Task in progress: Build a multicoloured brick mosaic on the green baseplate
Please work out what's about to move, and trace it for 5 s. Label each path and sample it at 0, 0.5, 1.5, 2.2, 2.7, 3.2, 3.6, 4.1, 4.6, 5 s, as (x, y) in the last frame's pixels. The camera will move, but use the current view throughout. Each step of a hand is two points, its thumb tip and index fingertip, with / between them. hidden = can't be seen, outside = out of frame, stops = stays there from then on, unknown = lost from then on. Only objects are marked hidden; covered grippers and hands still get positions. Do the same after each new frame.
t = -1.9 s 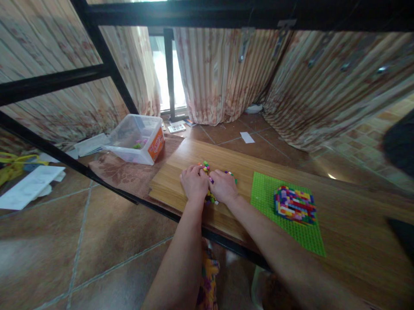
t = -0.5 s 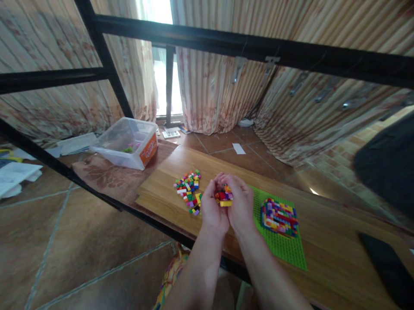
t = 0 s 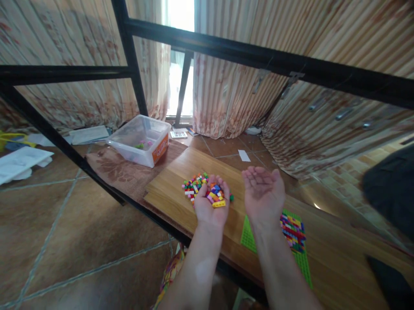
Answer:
handful of multicoloured bricks: (215, 195) (177, 188) (216, 190) (255, 214) (265, 216) stops
long yellow brick: (219, 204) (181, 195) (219, 200) (321, 224) (321, 234) (303, 233) (295, 232) stops
left hand: (207, 184)/(210, 178) (169, 179)/(171, 172) (208, 178)/(216, 172) (251, 200)/(263, 200) (263, 201)/(275, 207) (265, 202)/(277, 209) (267, 203)/(278, 209) stops
right hand: (271, 170)/(254, 172) (221, 180)/(214, 178) (236, 207)/(232, 202) (329, 231)/(325, 230) (326, 238)/(322, 232) (309, 237)/(305, 237) (299, 236)/(297, 233) (298, 235)/(294, 232) (299, 235)/(295, 232) (303, 235)/(297, 233)

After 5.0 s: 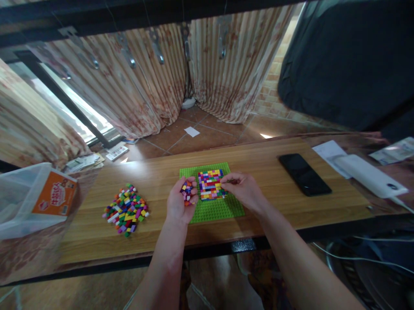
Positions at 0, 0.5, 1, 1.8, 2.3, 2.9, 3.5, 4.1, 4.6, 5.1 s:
handful of multicoloured bricks: (187, 192) (189, 192) (190, 193) (190, 191) (189, 191) (182, 191) (181, 191) (184, 194) (194, 197) (193, 197)
small yellow brick: hidden hidden hidden hidden hidden (188, 196) (187, 194) (197, 184) stops
left hand: (187, 179)/(193, 180) (189, 179)/(195, 180) (189, 180)/(195, 181) (189, 180)/(194, 181) (188, 180)/(193, 180) (175, 179)/(179, 175) (174, 178)/(180, 174) (179, 178)/(184, 180) (197, 177)/(201, 189) (197, 181)/(198, 193)
right hand: (221, 185)/(220, 185) (219, 183)/(219, 183) (220, 185)/(219, 185) (216, 179)/(220, 174) (217, 179)/(221, 174) (214, 175)/(213, 178) (189, 195)/(188, 196) (198, 186)/(199, 183) (203, 182)/(199, 182) (199, 184)/(198, 187)

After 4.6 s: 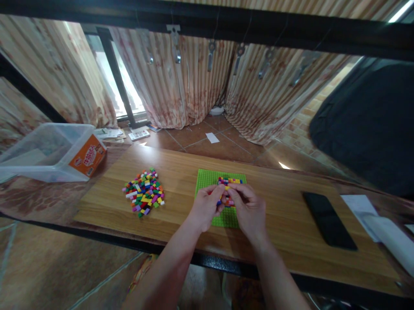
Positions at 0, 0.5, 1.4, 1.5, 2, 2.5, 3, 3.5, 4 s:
handful of multicoloured bricks: (219, 201) (218, 201) (210, 196) (210, 196) (212, 197) (217, 201) (220, 203) (212, 196) (213, 197)
small yellow brick: (226, 189) (225, 191) (215, 183) (216, 183) (218, 185) (224, 189) (227, 190) (235, 189) (234, 189)
left hand: (228, 184)/(227, 197) (227, 188)/(224, 200) (215, 183)/(216, 191) (215, 183)/(216, 191) (219, 184)/(219, 193) (225, 188)/(225, 197) (230, 190)/(229, 201) (219, 183)/(220, 192) (219, 183)/(221, 192)
right hand: (230, 190)/(226, 189) (227, 191)/(225, 193) (234, 192)/(233, 193) (234, 191)/(234, 191) (232, 191)/(236, 191) unknown

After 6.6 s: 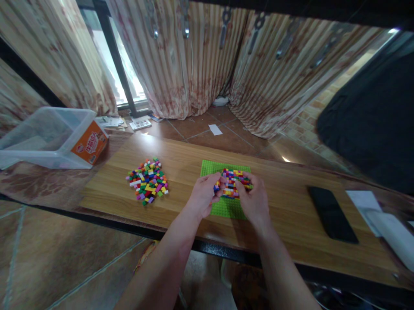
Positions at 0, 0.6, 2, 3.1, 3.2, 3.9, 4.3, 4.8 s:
handful of multicoloured bricks: (217, 187) (217, 188) (211, 185) (223, 193) (223, 193) (211, 184) stops
small pink brick: hidden hidden (227, 179) (234, 183) (234, 183) (217, 176) stops
left hand: (224, 174)/(225, 183) (223, 174)/(225, 183) (210, 171)/(217, 175) (236, 183)/(232, 191) (235, 183)/(232, 190) (219, 173)/(218, 179) stops
right hand: (238, 181)/(241, 174) (238, 181)/(241, 174) (231, 183)/(225, 181) (236, 183)/(231, 187) stops

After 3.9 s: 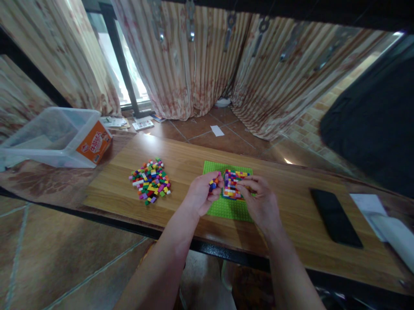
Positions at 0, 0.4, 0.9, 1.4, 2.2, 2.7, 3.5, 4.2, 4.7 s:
handful of multicoloured bricks: (213, 185) (215, 186) (214, 185) (216, 187) (222, 192) (220, 190) (215, 186) stops
small pink brick: (220, 177) (220, 178) (221, 178) (223, 179) (232, 184) (237, 181) (230, 184) stops
left hand: (221, 174)/(220, 180) (222, 174)/(221, 181) (223, 175)/(222, 181) (224, 176)/(223, 182) (234, 182)/(232, 191) (228, 179)/(231, 186) (220, 175)/(225, 182) (220, 175)/(224, 181) unknown
right hand: (239, 185)/(236, 185) (236, 182)/(235, 185) (236, 183)/(234, 186) (236, 184)/(233, 191) (235, 184)/(229, 180) (241, 181)/(237, 180) (233, 184)/(230, 184) (235, 184)/(231, 185) (234, 188)/(229, 187)

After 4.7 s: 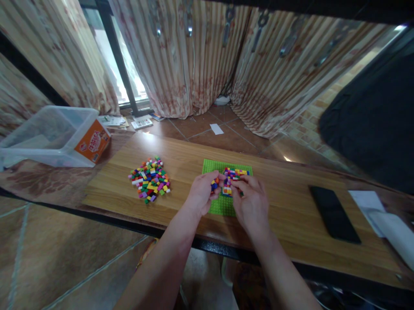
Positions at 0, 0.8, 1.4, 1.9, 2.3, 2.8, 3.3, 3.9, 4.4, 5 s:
handful of multicoloured bricks: (214, 184) (214, 183) (213, 182) (213, 183) (211, 180) (214, 182) (216, 186) (221, 187) (222, 190) (219, 183)
small blue brick: hidden hidden hidden hidden (211, 181) (215, 179) (221, 182) (229, 177) (231, 176) (233, 179)
right hand: (234, 186)/(228, 185) (234, 187)/(229, 183) (241, 181)/(241, 176) (241, 181)/(239, 178) (246, 181)/(242, 178) (226, 185)/(222, 180) (222, 185)/(218, 181) (231, 181)/(228, 178) (235, 179)/(232, 175) (236, 180)/(232, 182)

